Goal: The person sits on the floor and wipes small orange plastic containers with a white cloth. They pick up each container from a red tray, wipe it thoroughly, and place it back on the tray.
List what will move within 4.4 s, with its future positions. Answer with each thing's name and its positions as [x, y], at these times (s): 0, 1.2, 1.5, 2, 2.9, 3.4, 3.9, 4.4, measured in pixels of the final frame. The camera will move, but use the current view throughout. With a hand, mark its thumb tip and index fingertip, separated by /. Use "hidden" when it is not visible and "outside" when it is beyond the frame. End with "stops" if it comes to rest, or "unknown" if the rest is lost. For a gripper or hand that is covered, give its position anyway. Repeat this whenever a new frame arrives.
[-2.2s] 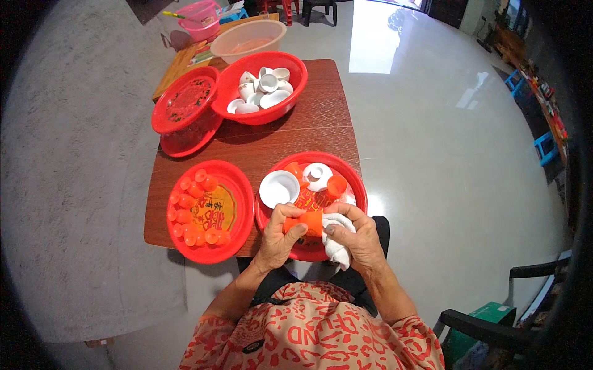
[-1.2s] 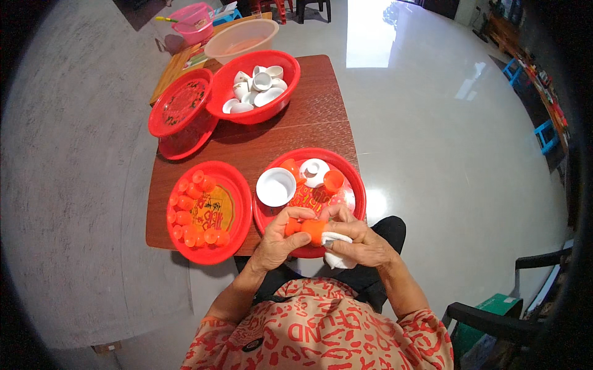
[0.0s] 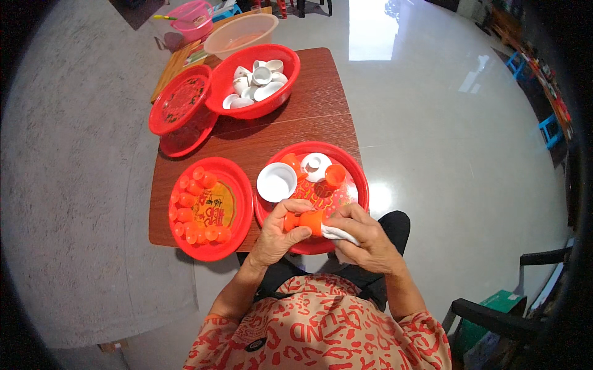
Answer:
orange plastic goblet: [308, 222] [309, 229] [309, 223] [326, 229] [312, 226] [322, 226] [327, 240] [322, 239]
white cloth: [340, 235] [336, 225] [336, 222] [351, 221] [338, 230] [350, 217] [346, 223] [341, 228]
left hand: [311, 232]/[308, 210] [324, 240]/[319, 216] [316, 225]/[314, 207] [318, 228]/[317, 215] [311, 224]/[310, 218] [315, 228]/[311, 220] [321, 241]/[319, 231] [317, 239]/[315, 228]
right hand: [339, 244]/[329, 225] [328, 234]/[331, 218] [329, 225]/[333, 212] [342, 223]/[336, 209] [333, 234]/[326, 223] [341, 224]/[339, 211] [339, 230]/[332, 219] [337, 230]/[331, 220]

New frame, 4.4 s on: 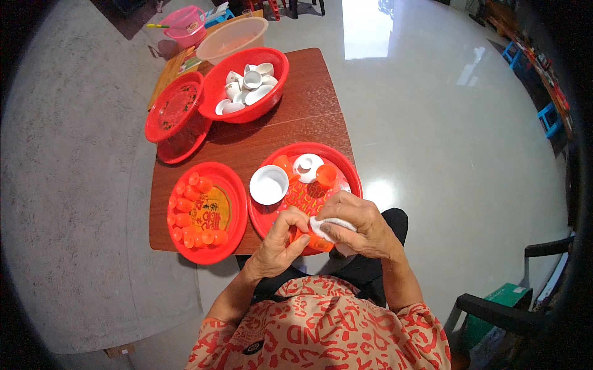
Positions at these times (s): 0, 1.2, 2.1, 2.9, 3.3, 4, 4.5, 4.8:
orange plastic goblet: [314, 240] [309, 209] [299, 203] [300, 214] [297, 213] [290, 214] [294, 220] [294, 208]
white cloth: [333, 228] [327, 215] [316, 212] [324, 216] [321, 220] [314, 227] [321, 222] [305, 232]
left hand: [309, 240]/[306, 229] [311, 222]/[310, 209] [304, 223]/[313, 217] [295, 225]/[313, 220] [299, 226]/[309, 216] [304, 226]/[304, 209] [308, 232]/[308, 221] [304, 223]/[296, 195]
right hand: [329, 230]/[322, 220] [326, 193]/[318, 185] [309, 224]/[305, 207] [316, 214]/[317, 197] [314, 219]/[314, 201] [313, 226]/[310, 211] [313, 218]/[311, 205] [313, 234]/[306, 221]

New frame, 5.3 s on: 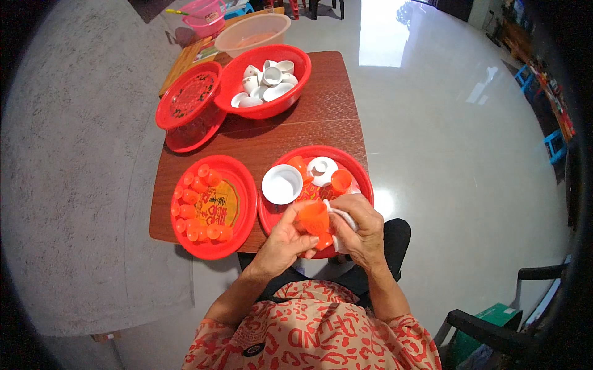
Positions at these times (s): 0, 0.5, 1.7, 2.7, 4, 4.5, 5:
orange plastic goblet: [316, 224] [304, 218] [302, 211] [317, 210] [313, 210] [306, 202] [311, 209]
white cloth: [341, 225] [321, 227] [323, 241] [324, 232] [346, 218] [326, 227] [331, 221]
left hand: [316, 237]/[315, 203] [292, 206]/[314, 200] [281, 198]/[303, 198] [317, 226]/[318, 213] [316, 222]/[316, 218] [305, 216]/[308, 211] [297, 210]/[309, 199]
right hand: [334, 217]/[334, 204] [319, 226]/[321, 214] [315, 243]/[314, 228] [322, 236]/[324, 221] [335, 223]/[334, 212] [326, 230]/[329, 213] [325, 218]/[333, 205]

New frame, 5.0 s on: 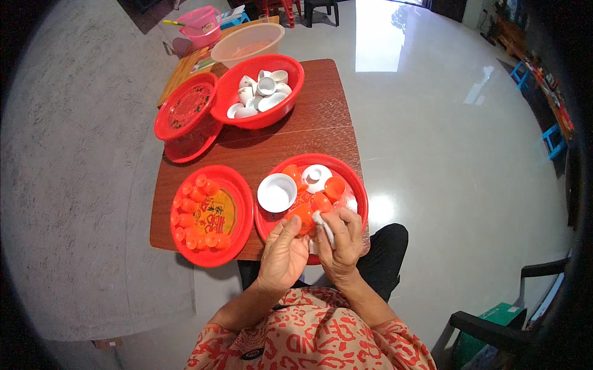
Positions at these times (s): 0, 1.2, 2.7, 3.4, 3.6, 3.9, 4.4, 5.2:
orange plastic goblet: [305, 216] [311, 213] [302, 214] [316, 233] [317, 231] [319, 232] [321, 232] [315, 240]
white cloth: [324, 228] [327, 234] [336, 237] [343, 234] [349, 240] [362, 233] [347, 245] [333, 237]
left hand: [291, 217]/[303, 206] [290, 211]/[311, 201] [294, 218]/[300, 207] [317, 250]/[317, 241] [316, 249]/[317, 239] [315, 246]/[318, 238] [315, 244]/[320, 235] [319, 248]/[321, 240]
right hand: [319, 224]/[326, 212] [321, 227]/[325, 213] [334, 234]/[330, 222] [339, 235]/[336, 226] [339, 245]/[336, 234] [347, 234]/[345, 220] [328, 258]/[321, 234] [330, 243]/[324, 228]

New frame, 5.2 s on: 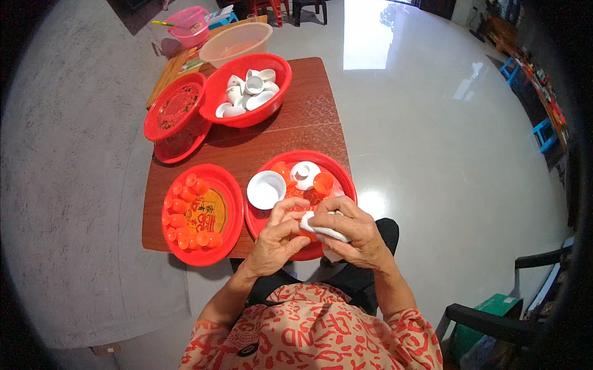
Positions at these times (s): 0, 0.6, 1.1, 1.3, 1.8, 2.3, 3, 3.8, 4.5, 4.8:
orange plastic goblet: [306, 235] [314, 242] [297, 206] [301, 208] [302, 206] [309, 215] [293, 211] [288, 211] [289, 213] [298, 220]
white cloth: [323, 230] [338, 231] [340, 240] [315, 213] [316, 222] [328, 222] [308, 222] [301, 225] [299, 225] [322, 224]
left hand: [310, 242]/[312, 234] [308, 251]/[308, 241] [293, 216]/[297, 210] [305, 220]/[308, 215] [297, 213]/[295, 199] [306, 222]/[308, 200] [285, 213]/[297, 199] [284, 224]/[289, 200] [284, 219]/[296, 205] [285, 217]/[297, 202]
right hand: [321, 237]/[314, 222] [327, 232]/[316, 217] [331, 237]/[324, 226] [318, 223]/[318, 206] [314, 224]/[319, 208] [321, 217]/[323, 203] [306, 234]/[305, 211] [304, 241]/[296, 221] [304, 232]/[297, 216] [318, 221]/[313, 206]

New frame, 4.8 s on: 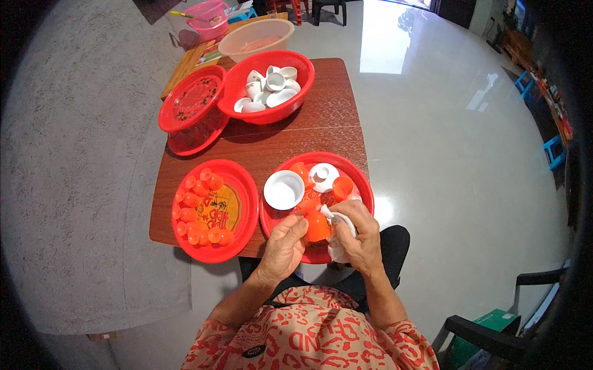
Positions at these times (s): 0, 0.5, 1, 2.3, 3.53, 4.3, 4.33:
orange plastic goblet: [315, 223] [312, 224] [314, 224] [314, 229] [308, 236] [300, 224] [300, 224]
white cloth: [339, 229] [336, 235] [331, 237] [340, 235] [338, 239] [336, 255] [338, 253]
left hand: [302, 220]/[314, 205] [307, 228]/[311, 204] [312, 235]/[315, 208] [302, 231]/[313, 209] [302, 234]/[318, 209] [289, 218]/[313, 205] [289, 217]/[313, 204]
right hand: [335, 225]/[331, 211] [330, 234]/[330, 219] [331, 240]/[326, 226] [339, 238]/[334, 223] [332, 238]/[326, 223] [332, 245]/[325, 233] [334, 244]/[327, 231]

